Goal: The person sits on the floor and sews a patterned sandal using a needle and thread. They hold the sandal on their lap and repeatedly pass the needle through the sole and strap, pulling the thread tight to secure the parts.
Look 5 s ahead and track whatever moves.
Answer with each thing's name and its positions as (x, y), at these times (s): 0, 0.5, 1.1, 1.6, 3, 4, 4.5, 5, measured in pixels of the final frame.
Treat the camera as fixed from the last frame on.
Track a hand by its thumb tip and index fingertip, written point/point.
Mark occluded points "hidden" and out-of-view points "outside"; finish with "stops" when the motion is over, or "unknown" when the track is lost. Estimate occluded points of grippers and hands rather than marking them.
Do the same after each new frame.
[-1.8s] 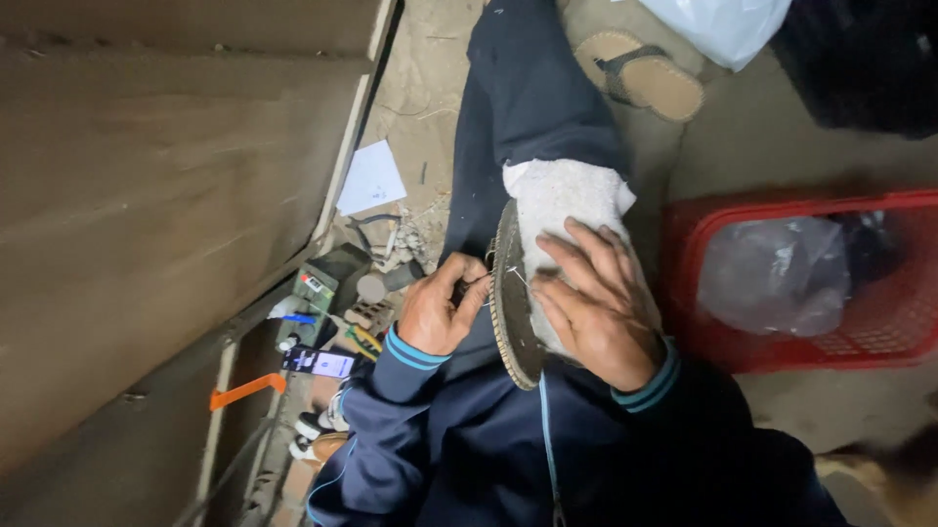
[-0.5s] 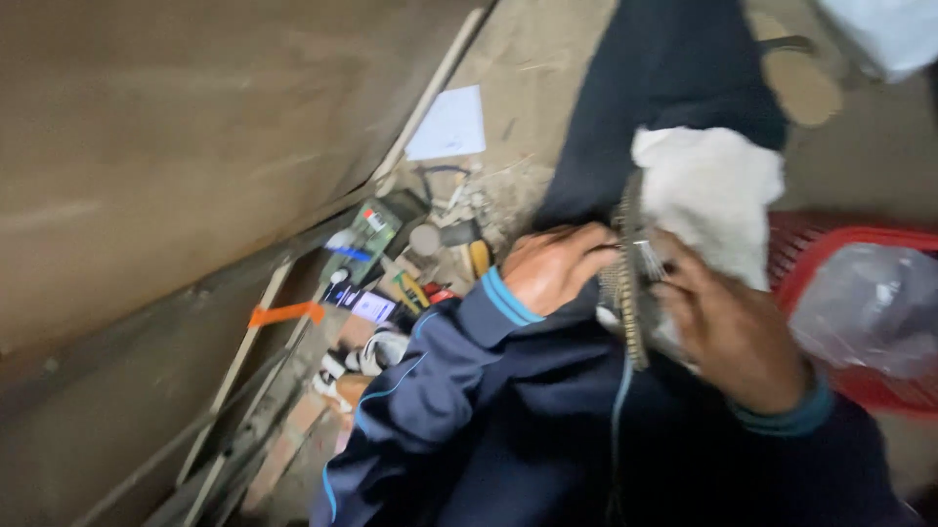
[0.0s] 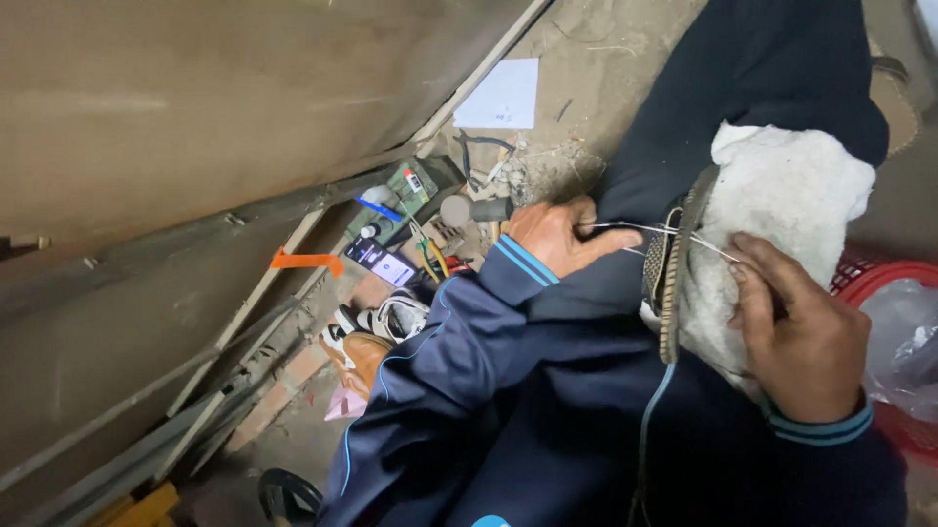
tan sandal with patterned strap: (676, 263) (687, 279) (713, 283) (727, 279) (727, 272) (735, 276) (716, 276) (703, 275)
sewing awl needle: (598, 225) (653, 251) (688, 242) (700, 254) (660, 210) (670, 276) (395, 192) hidden
white thread: (660, 231) (679, 247) (703, 246) (711, 251) (684, 244) (710, 258) (600, 224) (662, 204)
left hand: (634, 241)/(572, 237) (678, 267)/(618, 266) (696, 249)/(706, 235) (721, 275)/(717, 283) (678, 225)/(655, 233) (689, 285)/(690, 286) (392, 182)/(374, 223) (668, 266)/(679, 242)
right hand: (747, 269)/(741, 240) (775, 335)/(753, 329) (698, 337)/(747, 284) (722, 327)/(741, 278) (742, 312)/(758, 330) (743, 313)/(759, 319) outside/(936, 415) (739, 275)/(740, 244)

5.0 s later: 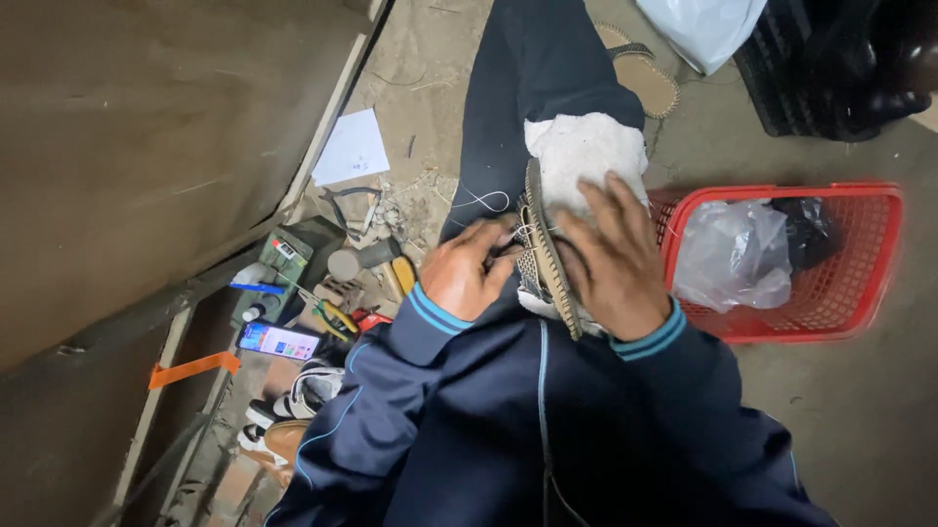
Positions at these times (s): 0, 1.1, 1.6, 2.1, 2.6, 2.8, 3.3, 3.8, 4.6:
tan sandal with patterned strap: (545, 252) (565, 241) (582, 243) (588, 239) (594, 236) (594, 235) (591, 237) (574, 232) (539, 250)
sewing awl needle: hidden (540, 276) (568, 275) (533, 225) (596, 227) (599, 225) (596, 227) (582, 228) (518, 236)
white thread: (490, 203) (477, 205) (479, 207) (493, 196) (507, 207) (506, 207) (506, 205) (510, 194) (500, 199)
left hand: (514, 254)/(516, 230) (548, 262)/(561, 252) (570, 260)/(580, 256) (527, 239)/(542, 218) (571, 260)/(592, 238) (571, 260)/(593, 236) (567, 261)/(592, 240) (553, 242)/(586, 235) (511, 248)/(512, 240)
right hand: (567, 242)/(554, 217) (584, 286)/(599, 275) (600, 276)/(607, 259) (618, 259)/(613, 246) (620, 253)/(607, 245) (616, 253)/(607, 244) (613, 259)/(607, 246) (590, 261)/(597, 253) (573, 253)/(574, 252)

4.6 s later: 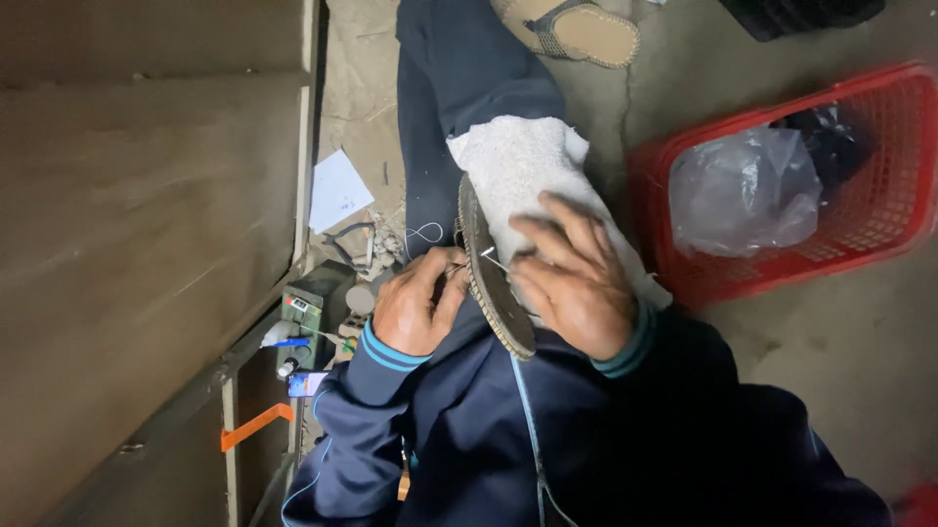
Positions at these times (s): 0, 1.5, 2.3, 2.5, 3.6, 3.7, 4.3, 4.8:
sewing awl needle: (466, 261) (418, 279) (482, 342) (456, 307) (253, 364) (267, 339) (453, 304) (497, 312)
white thread: (432, 234) (441, 271) (426, 257) (435, 254) (394, 299) (391, 290) (449, 282) (423, 286)
left hand: (461, 275)/(463, 266) (423, 281)/(427, 297) (482, 323)/(473, 354) (463, 295)/(451, 331) (236, 381)/(253, 376) (270, 367)/(274, 347) (469, 299)/(477, 286) (503, 290)/(514, 270)
right hand: (514, 271)/(516, 268) (563, 330)/(544, 339) (488, 315)/(495, 271) (504, 304)/(528, 300) (693, 202)/(708, 264) (668, 209)/(680, 196) (522, 284)/(541, 312) (531, 304)/(541, 285)

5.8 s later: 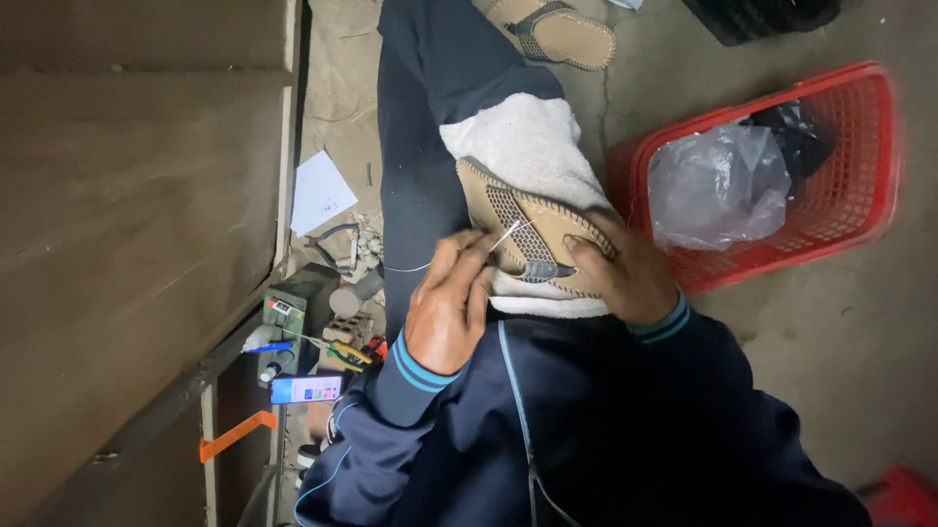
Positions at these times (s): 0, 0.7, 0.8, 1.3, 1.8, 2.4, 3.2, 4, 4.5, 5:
tan sandal with patterned strap: (532, 234) (531, 228) (530, 228) (506, 238) (503, 235) (480, 259) (484, 267) (475, 267) (463, 286) (475, 267)
sewing awl needle: (495, 244) (534, 226) (533, 225) (509, 243) (515, 239) (465, 257) (477, 243) (406, 280) (435, 273) (455, 276)
white thread: (503, 237) (441, 255) (440, 256) (496, 236) (538, 242) (486, 247) (496, 250) (434, 268) (446, 274) (456, 246)
left hand: (486, 269)/(497, 244) (518, 267)/(534, 234) (517, 266)/(533, 233) (481, 273)/(509, 255) (493, 263)/(519, 246) (460, 268)/(468, 260) (475, 251)/(468, 260) (429, 276)/(394, 303) (436, 282)/(438, 310) (468, 274)/(467, 267)
right hand: (570, 240)/(564, 234) (562, 240)/(556, 234) (561, 242)/(556, 236) (529, 267)/(540, 258) (516, 265)/(531, 243) (501, 250)/(502, 237) (508, 254)/(495, 239) (498, 260)/(484, 234) (543, 324)/(535, 328) (486, 312)/(484, 257)

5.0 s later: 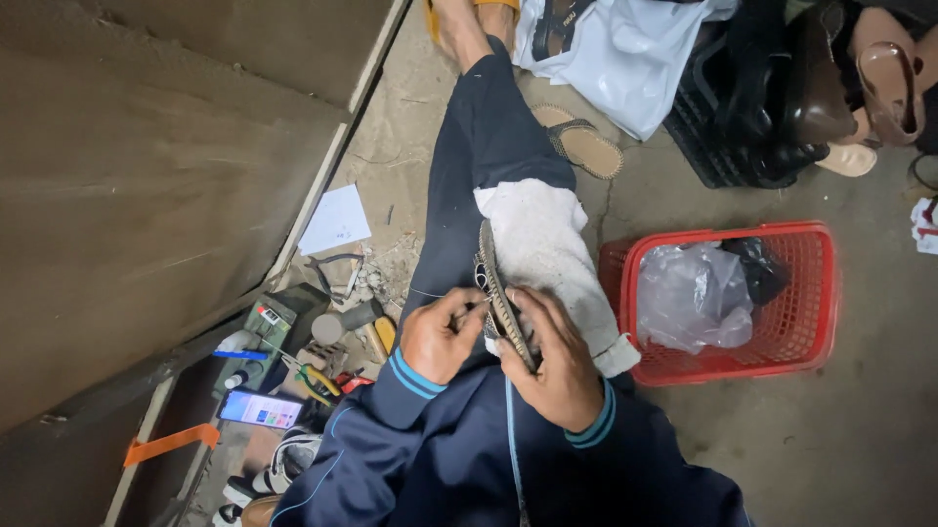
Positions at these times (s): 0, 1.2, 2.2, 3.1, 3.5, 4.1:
tan sandal with patterned strap: (498, 299) (518, 297) (514, 302) (513, 298) (518, 292) (528, 290)
sewing awl needle: (469, 309) hidden hidden (492, 316) (504, 319) (522, 323)
white thread: (476, 283) (501, 296) (490, 297) (425, 307) stops
left hand: (482, 309)/(482, 303) (498, 329)/(505, 317) (479, 315)/(483, 309) (502, 316)/(512, 301) (502, 311)/(515, 298) (512, 310)/(529, 295)
right hand: (500, 341)/(511, 290) (532, 320)/(542, 324) (572, 319)/(581, 315) (592, 306)/(566, 319) (516, 360)/(526, 291) (549, 319)/(564, 334)

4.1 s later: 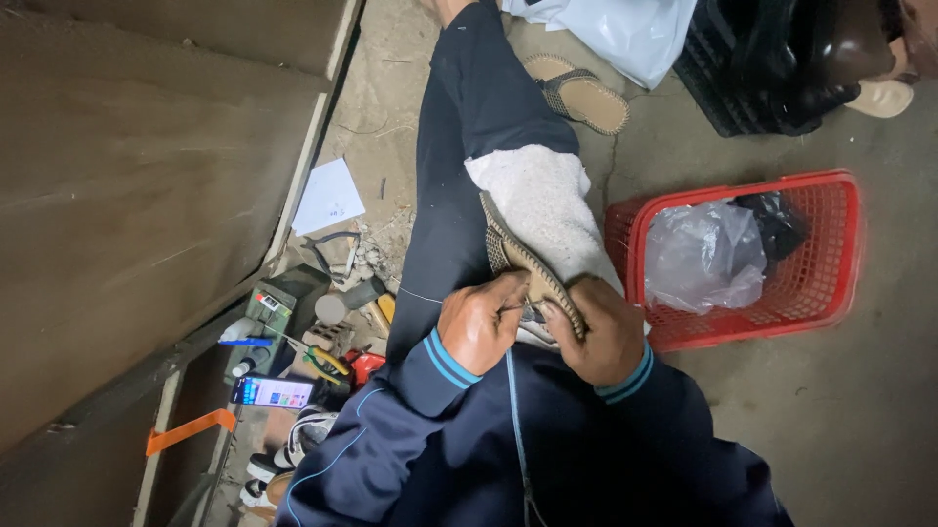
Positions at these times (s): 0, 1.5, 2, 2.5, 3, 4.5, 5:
tan sandal with patterned strap: (528, 271) (551, 248) (553, 250) (545, 249) (512, 253) (499, 270) (496, 272)
sewing awl needle: (523, 306) (571, 246) (574, 246) (560, 248) (510, 260) (489, 264) (490, 261)
white thread: (421, 296) (461, 261) (464, 261) (461, 259) (485, 259) (526, 264) (521, 258)
left hand: (512, 292)/(530, 276) (550, 281)/(569, 259) (550, 280)/(570, 255) (534, 282)/(554, 258) (477, 282)/(510, 267) (465, 283)/(487, 270) (464, 279)/(484, 265)
right hand: (551, 301)/(567, 315) (587, 272)/(581, 254) (585, 274)/(575, 262) (572, 274)/(580, 253) (522, 283)/(529, 261) (554, 286)/(551, 293) (539, 254)/(527, 245)

